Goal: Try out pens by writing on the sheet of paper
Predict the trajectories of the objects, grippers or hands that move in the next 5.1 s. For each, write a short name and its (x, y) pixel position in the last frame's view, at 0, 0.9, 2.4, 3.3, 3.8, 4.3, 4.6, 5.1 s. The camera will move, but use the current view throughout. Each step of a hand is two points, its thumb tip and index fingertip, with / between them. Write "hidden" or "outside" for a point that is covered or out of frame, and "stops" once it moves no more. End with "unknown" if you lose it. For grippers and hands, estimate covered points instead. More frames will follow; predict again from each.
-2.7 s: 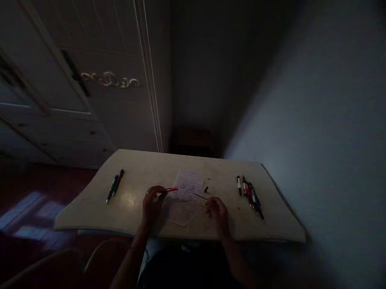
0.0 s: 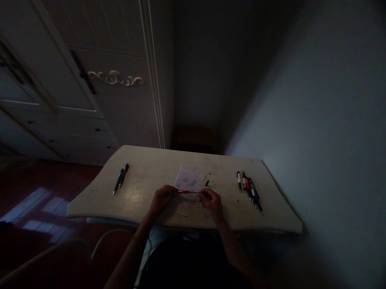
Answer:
pink pen: (181, 192) (181, 192) (170, 189) (168, 195) (170, 197) stops
thin ink refill: (195, 192) (193, 194) (180, 186) (178, 190) (181, 193) (179, 189) (183, 193) (183, 195)
black pen grip section: (207, 183) (207, 183) (207, 183) (201, 188) (199, 191) (199, 190) (195, 192) (195, 193)
right hand: (198, 194)/(199, 194) (195, 196)/(196, 198) (207, 184)/(210, 173) (203, 190)/(203, 188) (201, 194)/(200, 189) (201, 192)/(201, 190) (197, 193)/(197, 191) (196, 195)/(196, 192)

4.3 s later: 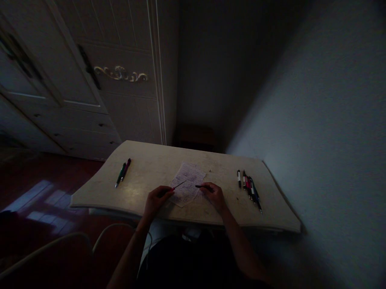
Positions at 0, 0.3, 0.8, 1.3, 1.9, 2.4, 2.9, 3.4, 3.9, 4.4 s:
pink pen: (168, 191) (169, 193) (170, 194) (171, 193) (172, 193) (174, 194) stops
thin ink refill: (180, 185) (183, 188) (183, 190) (184, 191) (184, 191) (184, 192) hidden hidden hidden hidden
black pen grip section: (199, 186) (195, 188) (195, 189) (195, 189) (195, 189) (192, 190) (184, 192) stops
left hand: (172, 192)/(171, 190) (175, 193)/(174, 192) (176, 194)/(176, 193) stops
right hand: (201, 189)/(200, 186) (197, 189)/(197, 187) (196, 191)/(196, 188) (197, 191)/(196, 189) (196, 190)/(196, 188) (194, 192)/(193, 190) (185, 194)/(183, 192) (184, 193)/(183, 191) (184, 193)/(183, 196) (184, 196)/(182, 192)

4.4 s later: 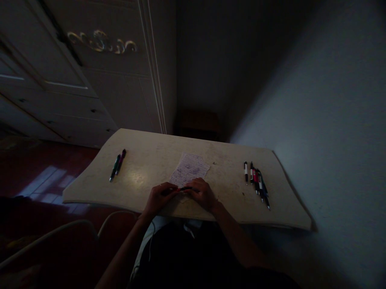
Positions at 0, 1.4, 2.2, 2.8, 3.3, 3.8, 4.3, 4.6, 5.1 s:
left hand: (178, 192)/(177, 189) (168, 187)/(165, 178) (168, 187)/(168, 180) (168, 191)/(170, 188) (168, 190)/(167, 180) (170, 192)/(170, 189) (168, 190)/(170, 182) (170, 190)/(172, 187) (165, 189)/(170, 187)
right hand: (184, 192)/(182, 188) (187, 190)/(186, 188) (189, 188)/(189, 186) (188, 190)/(188, 188) stops

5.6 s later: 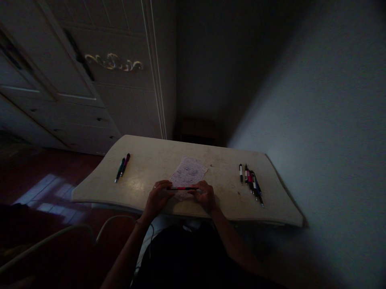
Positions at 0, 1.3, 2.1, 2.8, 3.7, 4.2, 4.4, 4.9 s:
left hand: (172, 193)/(171, 186) (171, 189)/(174, 187) (171, 189)/(173, 186) (168, 187)/(173, 189) (175, 184)/(176, 182) (176, 185)/(177, 183) (177, 184)/(177, 182) (176, 188)/(176, 186)
right hand: (188, 191)/(189, 188) (187, 191)/(188, 188) (188, 191)/(188, 188) (189, 191)/(190, 188) (190, 187)/(192, 187) (190, 185)/(192, 184) (189, 184)/(192, 182) (211, 170)/(211, 166)

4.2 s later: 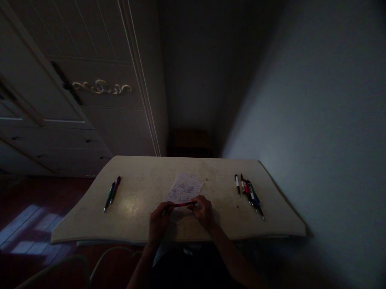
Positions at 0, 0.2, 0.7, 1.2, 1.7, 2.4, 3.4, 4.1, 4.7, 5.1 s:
pink pen: (181, 205) (183, 203) (181, 209) (184, 216) (182, 213) (180, 212) (178, 209) (181, 209) (183, 211) (184, 208)
black pen grip section: (191, 203) (192, 202) (190, 207) (194, 216) (192, 214) (189, 212) (188, 208) (189, 209) (192, 210) (194, 208)
small metal pen tip: (207, 179) (207, 179) (207, 179) (207, 179) (207, 179) hidden (197, 208) hidden hidden hidden
left hand: (172, 207)/(173, 205) (172, 206)/(173, 203) (172, 212)/(172, 209) (175, 215)/(176, 213) (171, 213)/(173, 212) (167, 211)/(170, 211) (167, 210)/(168, 207) (170, 212)/(170, 207) (175, 219)/(174, 206) (171, 214)/(170, 201)
right hand: (187, 205)/(190, 204) (186, 205)/(189, 201) (207, 186)/(207, 181) (205, 198)/(209, 186) (206, 197)/(208, 186) (210, 183)/(208, 184) (197, 210)/(199, 208) (197, 212)/(196, 209) (199, 210)/(197, 211) (201, 208)/(200, 207)

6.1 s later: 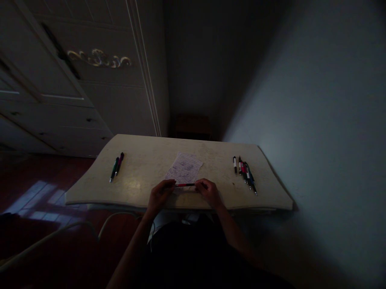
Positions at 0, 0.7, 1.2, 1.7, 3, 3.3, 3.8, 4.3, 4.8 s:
pink pen: (182, 185) (184, 185) (181, 186) (181, 184) (157, 180) (158, 180) (158, 181) stops
black pen grip section: (191, 185) (192, 184) (190, 184) (190, 185) (162, 184) (163, 184) (164, 184) (162, 186) (165, 188)
left hand: (174, 187)/(174, 182) (176, 187)/(177, 184) (175, 187)/(173, 182) (172, 185)/(170, 183) (151, 177)/(149, 174) (150, 177)/(149, 175) (151, 177)/(149, 175) (150, 177)/(148, 175) (150, 180)/(148, 180)
right hand: (196, 184)/(195, 186) (197, 183)/(197, 182) (195, 184)/(196, 186) (195, 183)/(196, 189) (185, 198)/(183, 188) (190, 188)/(189, 187) (190, 188)/(191, 175) (191, 185)/(193, 175) (192, 185)/(193, 175)

